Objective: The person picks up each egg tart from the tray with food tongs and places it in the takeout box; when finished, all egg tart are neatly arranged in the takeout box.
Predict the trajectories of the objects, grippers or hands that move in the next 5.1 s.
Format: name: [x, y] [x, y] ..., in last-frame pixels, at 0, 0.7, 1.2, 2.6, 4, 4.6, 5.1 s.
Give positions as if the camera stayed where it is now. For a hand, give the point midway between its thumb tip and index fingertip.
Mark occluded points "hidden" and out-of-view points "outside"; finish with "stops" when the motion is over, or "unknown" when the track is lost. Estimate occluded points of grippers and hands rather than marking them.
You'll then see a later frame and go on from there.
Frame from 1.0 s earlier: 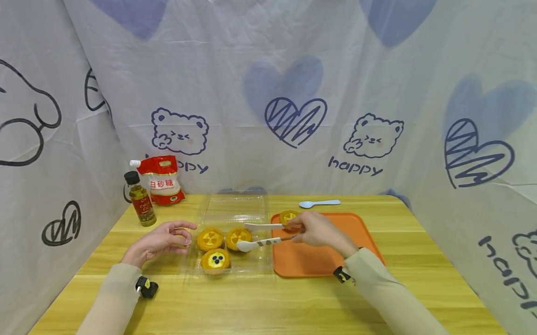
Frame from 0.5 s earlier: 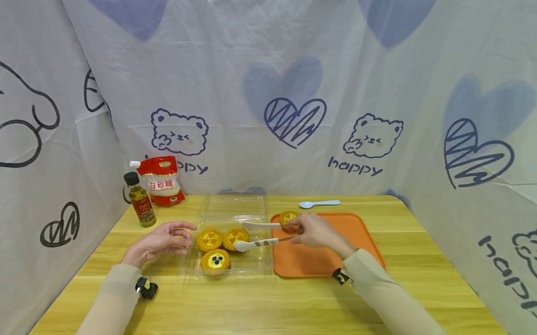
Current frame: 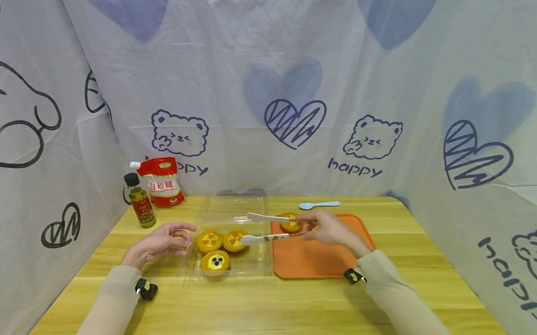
white-tipped food tongs: [285, 228] [312, 222] [325, 223] [326, 226] [314, 225] [299, 232] [289, 238]
yellow egg tart: [289, 221] [289, 221] [289, 221] [290, 221] [275, 221] [258, 234] [249, 250]
right hand: [293, 226] [316, 220] [328, 222] [327, 225] [319, 224] [306, 229] [296, 232]

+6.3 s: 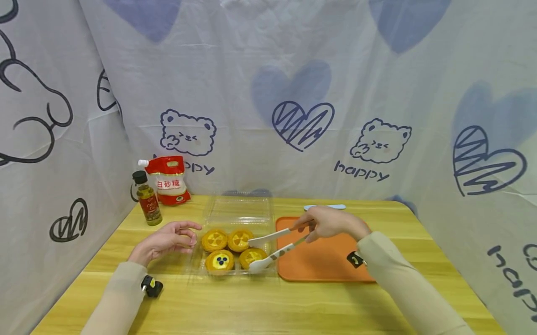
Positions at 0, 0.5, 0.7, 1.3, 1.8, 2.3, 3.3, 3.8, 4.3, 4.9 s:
white-tipped food tongs: [291, 239] [294, 237] [294, 238] [298, 238] [306, 234] [322, 231] [369, 231] [387, 231] [393, 236] [392, 241]
right hand: [294, 233] [298, 231] [297, 232] [301, 231] [310, 231] [325, 230] [366, 238] [383, 240] [389, 241] [387, 244]

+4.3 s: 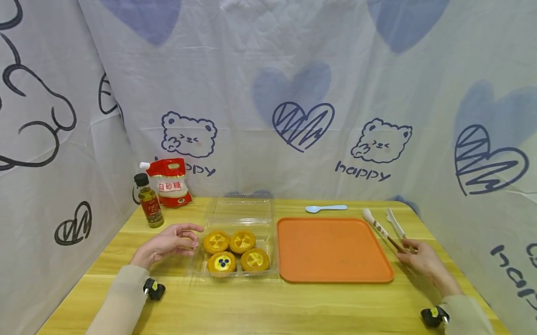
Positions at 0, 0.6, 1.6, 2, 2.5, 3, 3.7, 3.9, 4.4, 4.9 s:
left hand: [202, 233] [202, 233] [203, 233] [203, 232] [203, 232] [203, 231] [202, 223] [203, 219] [207, 209] [210, 208]
right hand: [391, 242] [389, 245] [389, 249] [389, 250] [390, 249] [378, 240] [327, 235] [309, 234] [280, 219] [272, 213]

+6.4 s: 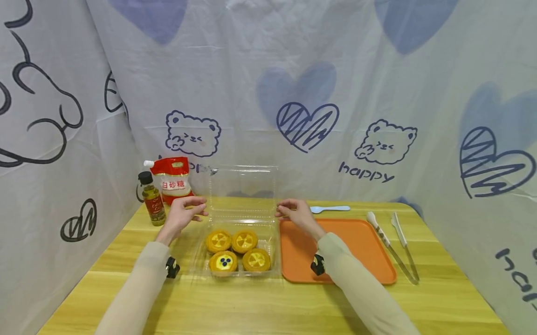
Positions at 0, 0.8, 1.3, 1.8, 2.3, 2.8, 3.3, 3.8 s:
left hand: [207, 201] [207, 203] [206, 205] [204, 211] [204, 226] [201, 236] stops
right hand: [276, 205] [275, 205] [276, 205] [274, 215] [276, 231] [274, 240] stops

